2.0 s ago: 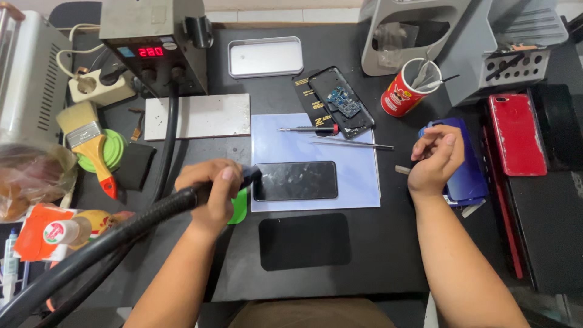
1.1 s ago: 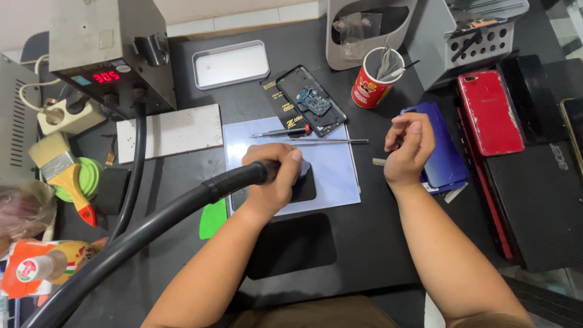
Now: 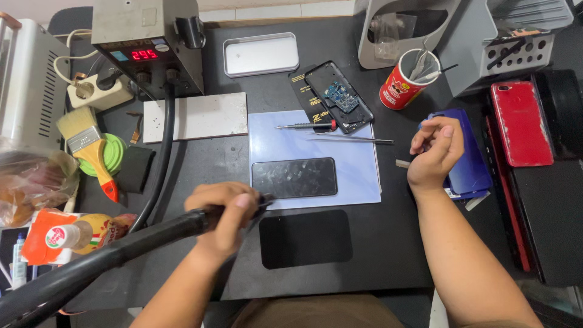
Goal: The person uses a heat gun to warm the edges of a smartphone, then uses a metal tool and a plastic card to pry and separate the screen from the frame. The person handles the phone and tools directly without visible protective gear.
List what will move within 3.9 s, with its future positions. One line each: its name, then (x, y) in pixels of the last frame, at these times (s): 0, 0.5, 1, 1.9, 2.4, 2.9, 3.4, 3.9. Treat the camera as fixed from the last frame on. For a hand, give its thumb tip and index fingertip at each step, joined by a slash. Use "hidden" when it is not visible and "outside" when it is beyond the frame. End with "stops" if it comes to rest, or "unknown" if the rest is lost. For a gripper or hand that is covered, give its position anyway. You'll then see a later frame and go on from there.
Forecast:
black heat gun wand with hose: (226, 214) (301, 187) (273, 151) (243, 210) (310, 184) (307, 158) (244, 165) (240, 195)
left hand: (245, 196)/(239, 221) (331, 174)/(313, 193) (298, 135)/(287, 158) (272, 194)/(262, 212) (340, 171)/(324, 190) (341, 146)/(326, 166) (267, 144)/(262, 167) (272, 172)/(260, 192)
right hand: (450, 125)/(426, 126) (441, 126)/(419, 126) (436, 127)/(414, 128) (446, 126)/(422, 126) (449, 123)/(424, 124) (445, 126)/(422, 127) (448, 127)/(424, 128) (455, 130)/(431, 133)

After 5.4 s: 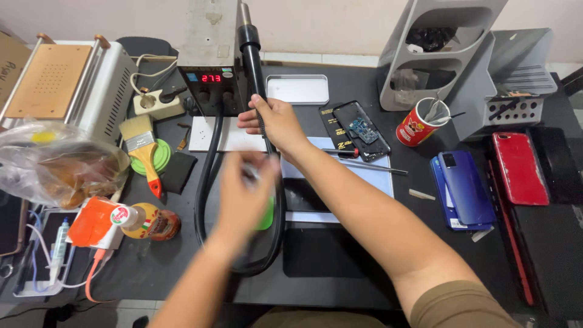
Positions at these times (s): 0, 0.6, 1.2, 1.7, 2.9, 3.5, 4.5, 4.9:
black smartphone: (299, 195) (299, 195) (299, 195) (318, 192) (310, 164) (295, 173) (332, 156) (324, 174)
left hand: (280, 159)/(264, 155) (264, 77)/(249, 72) (311, 163)/(300, 149) (308, 160)/(300, 149) (312, 162)/(326, 149) (285, 159)/(320, 146) (322, 174)/(309, 162) (336, 188)/(324, 138)
right hand: (246, 83)/(241, 100) (237, 92)/(247, 106) (342, 218)/(340, 165) (340, 215)/(331, 176) (337, 174)/(332, 165) (321, 235)/(325, 187) (365, 168)/(368, 168) (340, 175)/(344, 169)

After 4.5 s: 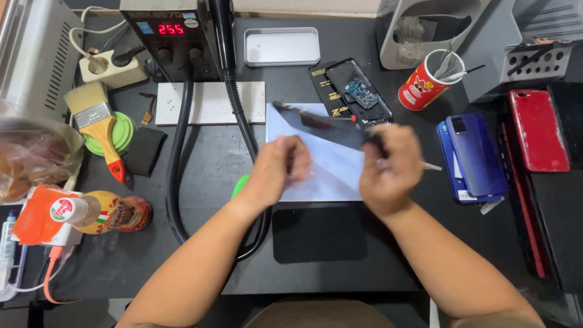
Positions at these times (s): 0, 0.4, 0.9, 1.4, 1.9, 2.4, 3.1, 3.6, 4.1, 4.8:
black smartphone: (326, 127) (318, 157) (279, 160) (285, 163) (291, 161) (303, 154) (299, 151) (298, 148) (300, 145) (303, 146)
thin metal pry tool: (384, 139) (384, 139) (356, 136) (352, 135) (342, 144) (354, 154) (355, 156) (355, 156) (355, 156) (342, 159)
left hand: (315, 148)/(300, 135) (331, 164)/(316, 106) (244, 118)/(310, 108) (269, 139)/(321, 128) (279, 145)/(320, 123) (320, 197)/(316, 127) (324, 205)/(324, 130) (325, 206)/(323, 130) (325, 204)/(322, 127) (274, 152)/(311, 116)
right hand: (363, 139)/(368, 139) (335, 149)/(339, 142) (354, 144)/(355, 130) (354, 140)/(353, 131) (345, 148)/(342, 138) (351, 153)/(350, 146) (354, 156)/(351, 150) (353, 157)/(351, 151) (354, 156)/(350, 150) (339, 162)/(340, 155)

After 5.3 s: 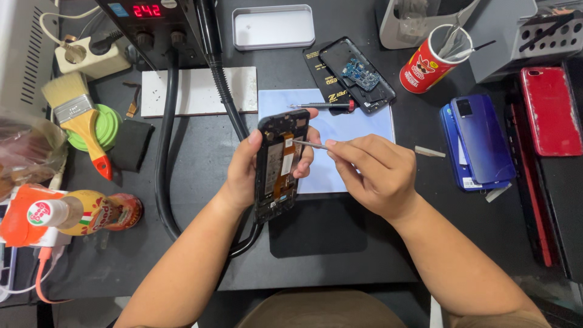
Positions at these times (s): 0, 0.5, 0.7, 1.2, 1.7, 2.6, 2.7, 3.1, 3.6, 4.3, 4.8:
black smartphone: (280, 166) (284, 165) (284, 165) (291, 149) (296, 145) (298, 146) (299, 146) (298, 146) (298, 145) (303, 147) (303, 150)
thin metal pry tool: (333, 149) (331, 147) (330, 149) (336, 153) (347, 154) (348, 156) (348, 156) (346, 156) (347, 156) (352, 154) (354, 156)
left hand: (256, 130)/(312, 111) (266, 137)/(315, 116) (268, 137)/(315, 115) (294, 166)/(304, 104) (310, 182)/(305, 108) (313, 185)/(309, 110) (313, 185)/(309, 110) unknown
right hand: (333, 150)/(333, 143) (335, 150)/(335, 141) (335, 151)/(333, 142) (334, 153)/(334, 147) (340, 155)/(336, 148) (342, 159)/(335, 149) (342, 159)/(336, 150) (341, 159)/(334, 150) (339, 159)/(334, 150) (344, 156)/(339, 148) (346, 159)/(341, 151)

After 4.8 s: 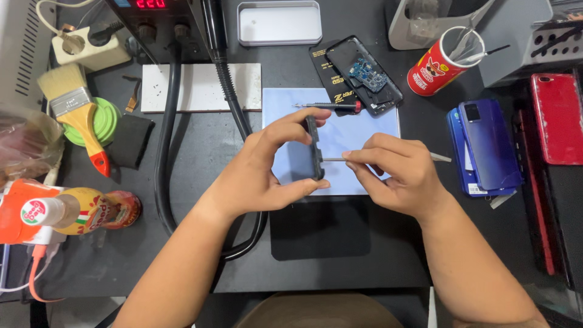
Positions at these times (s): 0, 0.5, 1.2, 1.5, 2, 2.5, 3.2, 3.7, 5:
black smartphone: (308, 152) (326, 161) (332, 152) (332, 149) (329, 151) (322, 162) (307, 145) (307, 146) (312, 145)
thin metal pry tool: (359, 159) (397, 160) (399, 156) (400, 154) (401, 154) (413, 147) (335, 142) (339, 144) (355, 149)
black plastic card with gold lettering: (332, 78) (332, 78) (332, 78) (332, 78) (332, 78) (332, 78) (332, 78) (332, 78) (371, 96)
left hand: (325, 188)/(310, 138) (339, 193)/(328, 124) (340, 191)/(340, 159) (340, 192)/(346, 160) (338, 195)/(340, 164) (339, 197)/(339, 164) (329, 177)/(316, 149) (329, 176)/(314, 148) (335, 175)/(323, 146)
right hand: (350, 161)/(346, 153) (321, 191)/(370, 168) (327, 177)/(370, 168) (328, 180)/(371, 165) (325, 184)/(371, 168) (375, 165)/(383, 152) (332, 151)/(327, 136) (327, 145)/(331, 129) (324, 67)/(323, 52)

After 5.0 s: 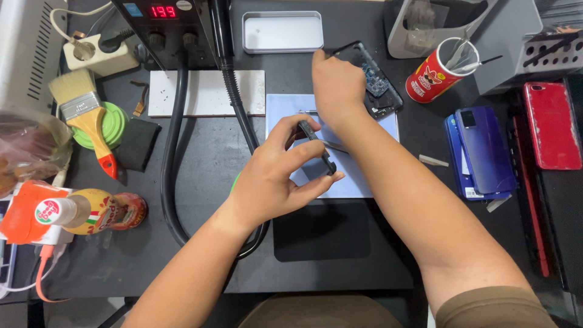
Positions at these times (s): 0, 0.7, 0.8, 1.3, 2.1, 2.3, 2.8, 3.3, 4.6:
black smartphone: (315, 149) (316, 149) (316, 149) (313, 146) (310, 134) (310, 135) (309, 134) (309, 134) (313, 138)
black plastic card with gold lettering: (372, 102) (384, 69) (424, 69) (430, 146) (351, 221) (346, 219) (346, 215) (347, 211) (355, 219)
left hand: (337, 178)/(326, 149) (341, 176)/(329, 146) (342, 175)/(328, 144) (338, 163)/(327, 134) (334, 168)/(322, 135) stops
right hand: (325, 74)/(325, 60) (373, 89)/(387, 69) (397, 94)/(398, 78) (347, 155)/(355, 135) (345, 178)/(344, 168) (347, 181)/(345, 171) (346, 183)/(346, 167) (346, 178)/(349, 165) (353, 180)/(351, 166)

